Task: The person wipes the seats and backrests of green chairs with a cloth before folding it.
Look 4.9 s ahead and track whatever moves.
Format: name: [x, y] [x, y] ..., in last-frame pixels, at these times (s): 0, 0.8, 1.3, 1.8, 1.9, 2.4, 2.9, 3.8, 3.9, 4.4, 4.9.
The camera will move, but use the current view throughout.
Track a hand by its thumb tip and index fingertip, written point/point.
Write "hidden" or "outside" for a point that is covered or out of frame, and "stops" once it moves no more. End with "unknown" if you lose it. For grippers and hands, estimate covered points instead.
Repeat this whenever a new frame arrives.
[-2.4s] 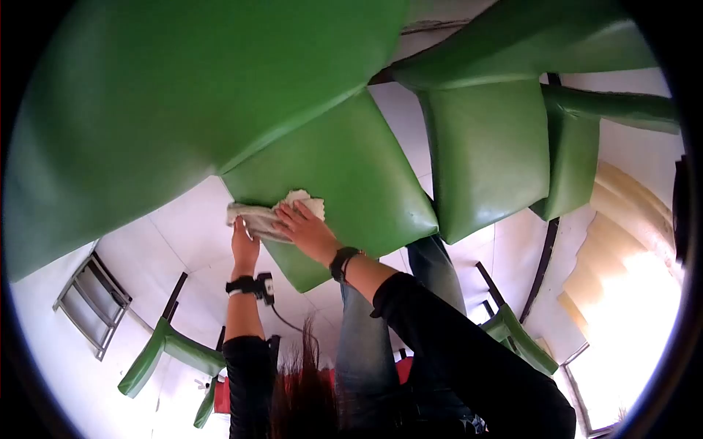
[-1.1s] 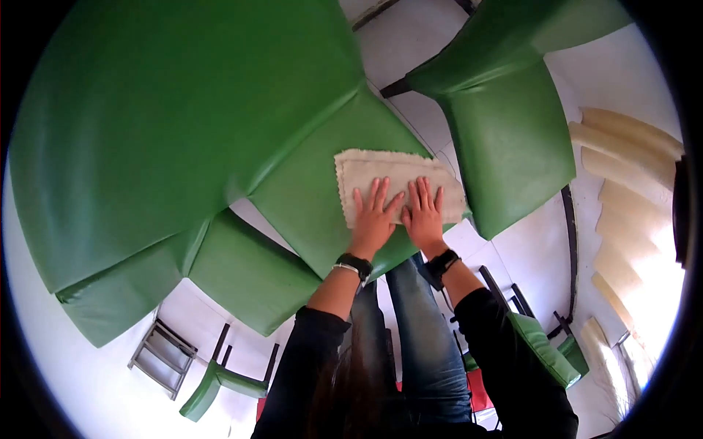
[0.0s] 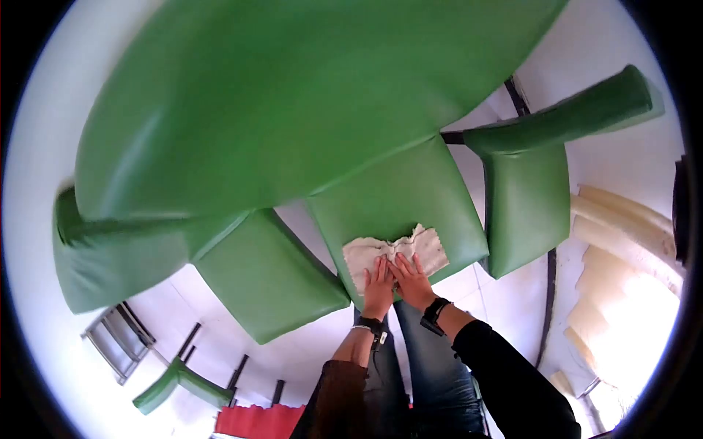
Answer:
beige cleaning cloth: [395, 255] [383, 259] [384, 187] [444, 241] [439, 243] [393, 178] [387, 223] [357, 146] [360, 154] [345, 66] [366, 132]
left hand: [391, 283]/[390, 264] [374, 301]/[381, 283] [382, 233]/[384, 205] [443, 272]/[447, 254] [434, 276]/[440, 259] [386, 209]/[385, 183] [366, 251]/[369, 242] [322, 169]/[325, 160] [328, 176]/[329, 171] [248, 134]/[263, 107] [334, 157]/[340, 147]
right hand: [397, 286]/[390, 263] [390, 288]/[373, 274] [392, 216]/[383, 193] [455, 270]/[451, 248] [452, 268]/[445, 249] [418, 183]/[410, 167] [419, 227]/[417, 218] [397, 145]/[388, 136] [401, 146]/[391, 135] [417, 54]/[400, 43] [389, 135]/[381, 124]

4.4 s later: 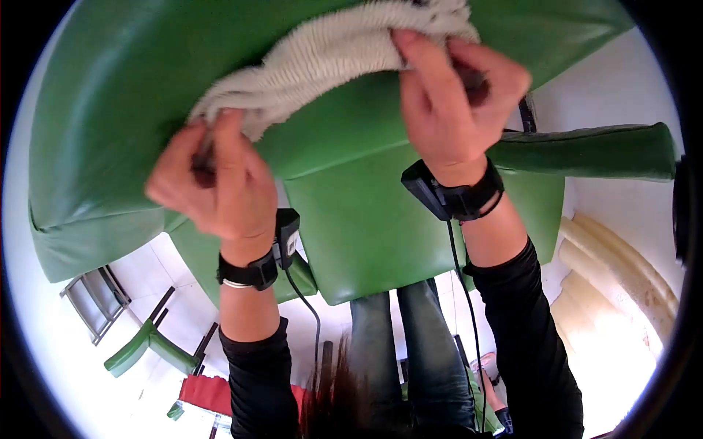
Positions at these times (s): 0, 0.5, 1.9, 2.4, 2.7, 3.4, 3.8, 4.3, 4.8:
beige cleaning cloth: [327, 57] [356, 126] [378, 252] [377, 227] [377, 225] [336, 216] [401, 204] [392, 162] [304, 190]
left hand: [207, 130]/[220, 102] [317, 148]/[325, 138] [344, 276]/[346, 273] [364, 278]/[368, 260] [368, 252]/[363, 246] [343, 250]/[329, 225] [403, 242]/[408, 215] [386, 196]/[392, 171] [305, 221]/[298, 198]
right hand: [427, 53]/[405, 37] [382, 132]/[373, 120] [427, 258]/[418, 250] [414, 257]/[404, 236] [404, 253]/[398, 233] [360, 239]/[345, 220] [429, 232]/[428, 208] [406, 172]/[415, 146] [311, 228]/[303, 196]

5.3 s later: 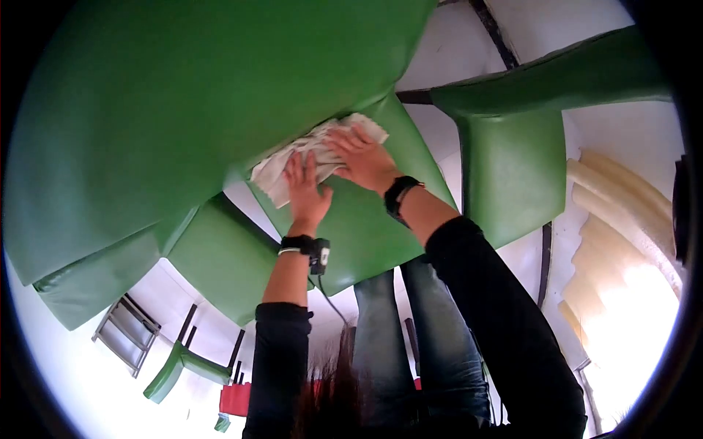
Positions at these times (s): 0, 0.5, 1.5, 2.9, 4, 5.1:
beige cleaning cloth: [316, 154] [392, 244] [356, 246] [329, 128] [363, 133] [350, 202]
left hand: [322, 186]/[309, 152] [389, 283]/[396, 259] [351, 289]/[355, 266] [302, 143]/[300, 134] [339, 171]/[348, 145] [330, 233]/[330, 211]
right hand: [335, 172]/[327, 140] [408, 275]/[410, 252] [380, 267]/[364, 252] [358, 139]/[344, 126] [392, 146]/[390, 124] [379, 227]/[374, 204]

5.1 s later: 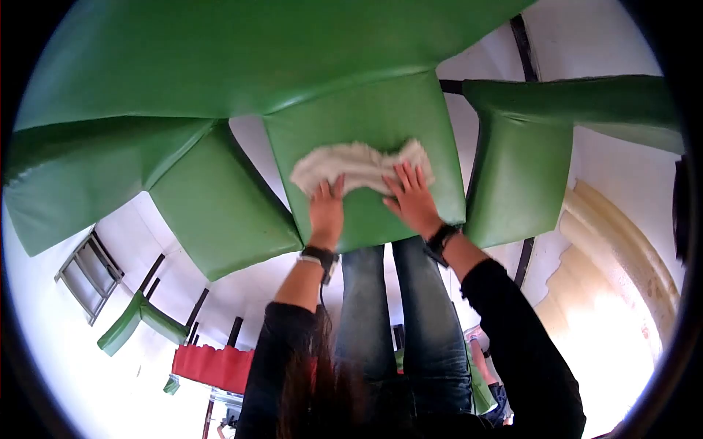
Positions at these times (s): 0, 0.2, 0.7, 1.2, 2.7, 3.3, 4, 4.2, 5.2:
beige cleaning cloth: [361, 168] [367, 216] [368, 229] [345, 164] [332, 227] [344, 145] [402, 196] [401, 132] [413, 215]
left hand: [333, 196]/[339, 173] [351, 242]/[353, 220] [362, 250]/[362, 237] [348, 193]/[344, 180] [324, 254]/[312, 235] [339, 192]/[324, 165] [382, 234]/[390, 211] [370, 177]/[375, 141] [394, 238]/[410, 222]
right hand: [386, 200]/[386, 175] [383, 246]/[383, 222] [378, 261]/[382, 240] [358, 201]/[362, 177] [343, 259]/[341, 238] [368, 162]/[366, 139] [411, 214]/[417, 192] [421, 155]/[426, 135] [422, 234]/[429, 219]

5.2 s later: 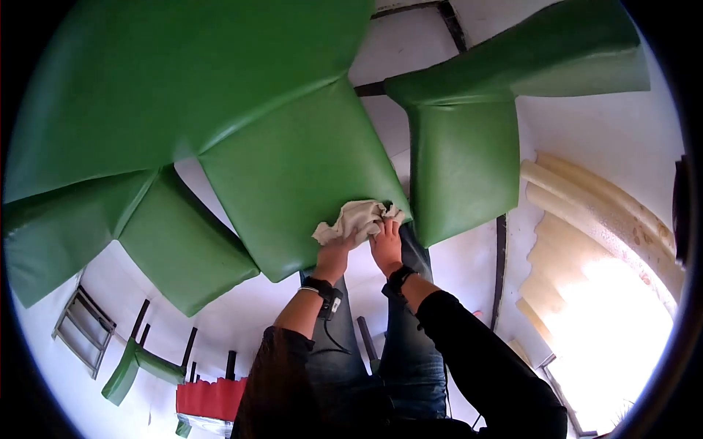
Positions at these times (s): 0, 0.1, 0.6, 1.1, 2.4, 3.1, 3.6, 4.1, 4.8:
beige cleaning cloth: [358, 222] [358, 220] [416, 216] [464, 177] [452, 163] [481, 154] [481, 155] [481, 158] [590, 98]
left hand: [344, 247]/[355, 228] [343, 249]/[355, 229] [398, 242]/[403, 221] [443, 203]/[444, 187] [443, 212]/[437, 187] [481, 190]/[469, 166] [475, 186]/[470, 168] [454, 169]/[463, 177] [579, 101]/[576, 87]
right hand: [371, 238]/[375, 222] [376, 236]/[377, 220] [454, 225]/[452, 220] [492, 197]/[489, 187] [461, 190]/[456, 171] [497, 181]/[494, 161] [502, 170]/[499, 153] [503, 145]/[498, 165] [602, 106]/[595, 106]

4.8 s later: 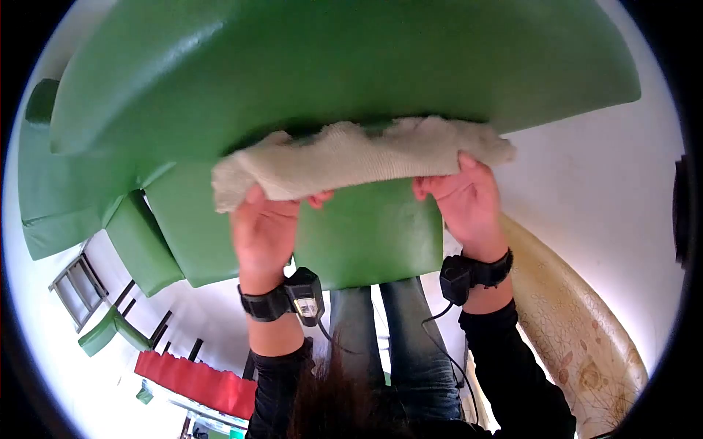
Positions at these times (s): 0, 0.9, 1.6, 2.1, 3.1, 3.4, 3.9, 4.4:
beige cleaning cloth: [360, 158] [361, 121] [357, 151] [365, 226] [378, 153] [408, 150] [394, 195] [397, 182]
left hand: [239, 190]/[277, 157] [299, 138]/[301, 128] [326, 138]/[335, 140] [324, 220]/[342, 219] [338, 152]/[344, 152] [399, 169]/[388, 154] [374, 225]/[381, 194] [362, 194]/[367, 186]
right hand: [467, 158]/[435, 163] [397, 115]/[380, 113] [364, 140]/[358, 145] [388, 220]/[380, 227] [410, 142]/[397, 143] [434, 149]/[446, 147] [418, 202]/[442, 184] [441, 201]/[440, 196]

